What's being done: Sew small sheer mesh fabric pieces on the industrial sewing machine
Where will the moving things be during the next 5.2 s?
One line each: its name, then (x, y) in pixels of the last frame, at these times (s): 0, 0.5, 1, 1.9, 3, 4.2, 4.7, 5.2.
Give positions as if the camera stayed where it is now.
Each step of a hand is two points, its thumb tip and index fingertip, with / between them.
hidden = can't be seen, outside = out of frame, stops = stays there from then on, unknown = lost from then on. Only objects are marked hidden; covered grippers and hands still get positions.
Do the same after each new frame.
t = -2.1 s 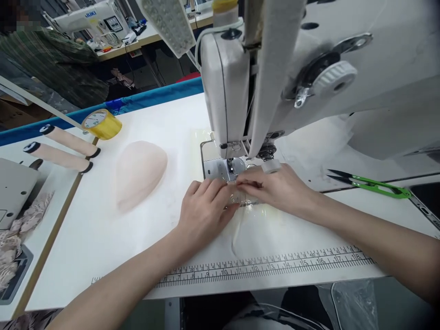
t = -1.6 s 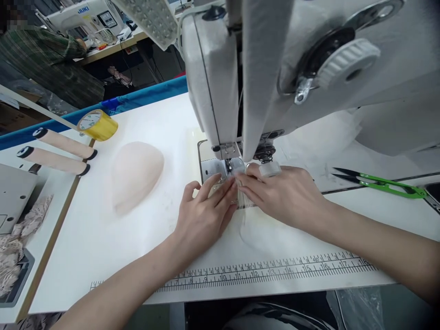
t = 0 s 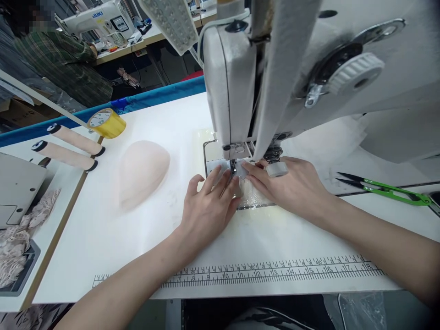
sheer pale mesh fabric piece: (241, 189) (244, 196) (242, 191) (239, 191) (235, 186) (235, 182) stops
left hand: (237, 194)/(240, 178) (234, 191)/(241, 181) (230, 172)/(236, 180) (231, 201)/(243, 190) (231, 197)/(240, 186) (230, 188)/(236, 176) (231, 188)/(234, 173) (224, 187)/(227, 169)
right hand: (255, 174)/(249, 170) (253, 184)/(255, 190) (254, 172)/(251, 174) (255, 184)/(247, 191) (244, 189)/(239, 182) (244, 182)/(247, 179) (242, 183)/(246, 180) (274, 163)/(259, 171)

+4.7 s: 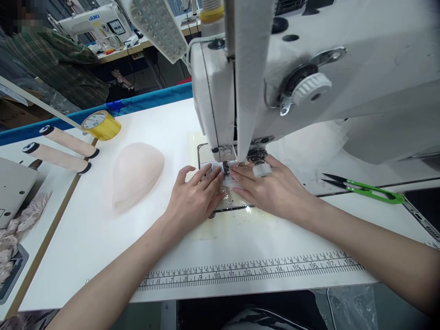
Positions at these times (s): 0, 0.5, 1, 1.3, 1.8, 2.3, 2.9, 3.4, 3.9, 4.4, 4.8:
sheer pale mesh fabric piece: (228, 182) (230, 181) (228, 182) (228, 182) (227, 181) (226, 177) (225, 179) (228, 182) (225, 180) (225, 177) (222, 174)
left hand: (223, 189)/(227, 175) (216, 188)/(219, 170) (224, 194)/(222, 176) (225, 192)/(228, 179) (229, 200)/(229, 179) (230, 200)/(230, 179) (230, 199)/(230, 178) (226, 176)/(226, 176) (223, 198)/(228, 185) (223, 197)/(229, 183) (223, 191)/(228, 179)
right hand: (234, 184)/(238, 182) (264, 165)/(250, 173) (252, 184)/(237, 189) (250, 185)/(233, 189) (253, 183)/(236, 179) (251, 183)/(235, 179) (243, 177)/(235, 187) (234, 173)/(234, 177) (234, 197)/(230, 190) (234, 196)/(230, 188) (234, 189)/(231, 183)

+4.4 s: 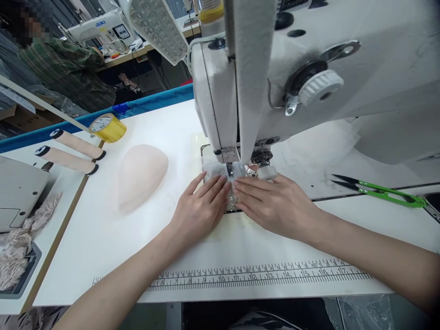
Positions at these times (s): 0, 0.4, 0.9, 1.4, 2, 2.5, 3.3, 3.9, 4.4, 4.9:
sheer pale mesh fabric piece: (228, 179) (226, 175) (226, 177) (225, 174) (217, 165) (173, 237) (139, 176) (139, 176) (139, 177) (134, 182)
left hand: (227, 199)/(233, 185) (227, 193)/(232, 180) (230, 203)/(234, 191) (228, 198)/(231, 184) (212, 182)/(216, 171) (159, 225)/(172, 221) (124, 157)/(128, 153) (121, 151)/(125, 144) (140, 167)/(140, 149) (145, 168)/(143, 152)
right hand: (238, 198)/(234, 190) (238, 191)/(235, 184) (256, 181)/(237, 183) (253, 178)/(237, 180) (257, 177)/(239, 178) (172, 220)/(181, 233) (158, 151)/(154, 150) (158, 150)/(158, 147) (157, 152)/(156, 149) (147, 158)/(144, 151)

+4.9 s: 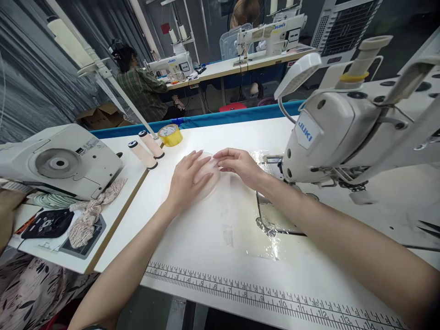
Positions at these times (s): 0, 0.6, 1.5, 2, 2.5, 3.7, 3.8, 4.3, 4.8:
left hand: (211, 172)/(211, 158) (208, 168)/(209, 160) (201, 166)/(204, 169) (202, 167)/(204, 170) (201, 167)/(203, 171) (203, 169)/(205, 171) (206, 171)/(206, 168) (180, 158)/(187, 154) (204, 190)/(192, 154)
right hand: (219, 164)/(216, 158) (214, 162)/(214, 159) (209, 164)/(209, 161) (209, 165)/(209, 162) (210, 159)/(211, 157) (213, 150)/(214, 156) (206, 160)/(210, 155) (211, 162)/(203, 156) (218, 168)/(207, 160)

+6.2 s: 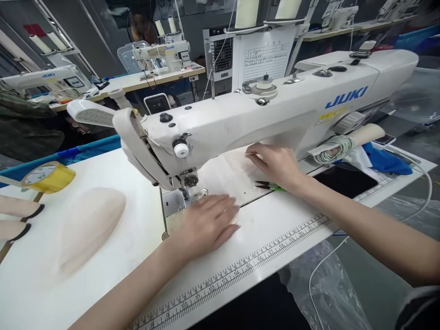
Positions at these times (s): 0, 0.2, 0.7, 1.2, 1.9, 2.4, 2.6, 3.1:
sheer pale mesh fabric piece: (241, 165) (244, 174) (269, 239) (224, 300) (189, 255) (188, 244) stops
left hand: (238, 222)/(243, 207) (253, 187)/(250, 169) (234, 193)/(237, 202) (195, 253)/(196, 281) (193, 226)/(187, 225) (180, 220)/(188, 216) stops
right hand: (252, 155)/(246, 154) (256, 181)/(245, 184) (250, 239)/(278, 232) (186, 245)/(218, 264) (192, 221)/(194, 222) (193, 215)/(187, 215) (195, 216)/(187, 214) (195, 218)/(186, 217)

